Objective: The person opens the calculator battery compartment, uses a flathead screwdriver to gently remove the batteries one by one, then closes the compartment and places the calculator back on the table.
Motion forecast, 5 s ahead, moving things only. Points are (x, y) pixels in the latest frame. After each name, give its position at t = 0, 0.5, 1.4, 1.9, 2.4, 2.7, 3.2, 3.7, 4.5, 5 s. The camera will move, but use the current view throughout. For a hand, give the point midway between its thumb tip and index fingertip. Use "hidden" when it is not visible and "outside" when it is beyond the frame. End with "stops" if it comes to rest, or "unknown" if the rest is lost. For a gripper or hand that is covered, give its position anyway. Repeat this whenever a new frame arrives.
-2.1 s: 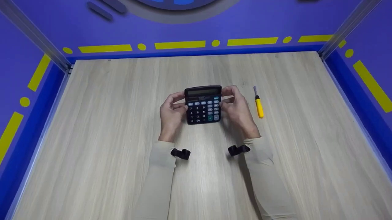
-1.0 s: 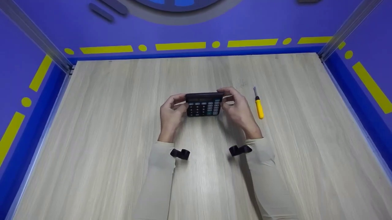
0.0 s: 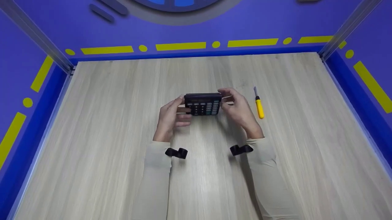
black desktop calculator: (203, 104) (204, 103) (206, 103) (205, 106) (205, 109) (206, 109) stops
left hand: (186, 102) (187, 101) (192, 106) (192, 106) (193, 108) (193, 108) (194, 109) (195, 110) stops
right hand: (222, 100) (222, 102) (221, 100) (223, 99) (222, 103) (222, 105) (222, 106) (222, 108) stops

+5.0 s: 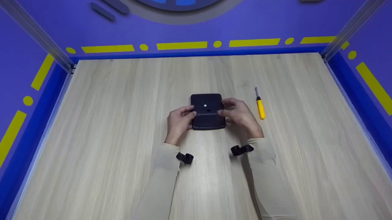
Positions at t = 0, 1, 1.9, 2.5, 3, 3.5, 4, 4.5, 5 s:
right hand: (223, 110) (222, 106) (211, 115) (210, 115) (211, 114) (211, 114) (212, 112) (214, 111) (219, 108)

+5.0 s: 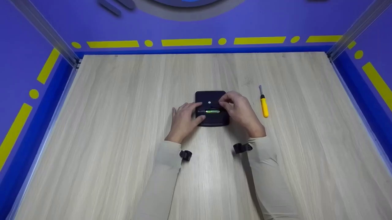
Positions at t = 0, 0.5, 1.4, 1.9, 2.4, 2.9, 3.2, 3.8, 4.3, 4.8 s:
small black battery cover: (217, 106) (224, 105) (232, 107) (235, 106) (238, 107) (239, 111) stops
right hand: (223, 105) (229, 104) (236, 105) (239, 104) (242, 105) (242, 108) stops

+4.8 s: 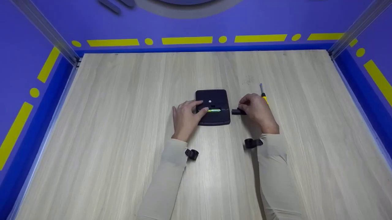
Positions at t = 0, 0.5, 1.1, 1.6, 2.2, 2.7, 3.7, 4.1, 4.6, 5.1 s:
yellow-handled screwdriver: (265, 97) (265, 97) (265, 97) (265, 100) (264, 101) (265, 99) (275, 91) (275, 90) (273, 90) (272, 91)
right hand: (243, 108) (253, 100) (264, 98) (265, 105) (263, 113) (268, 112) (279, 94) (279, 90) (278, 88) (278, 87)

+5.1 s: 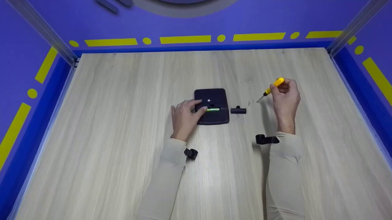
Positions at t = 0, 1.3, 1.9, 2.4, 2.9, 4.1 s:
yellow-handled screwdriver: (270, 89) (258, 87) (245, 89) (235, 92) (230, 93) (239, 94)
right hand: (277, 85) (266, 79) (253, 81) (242, 85) (235, 88) (249, 89)

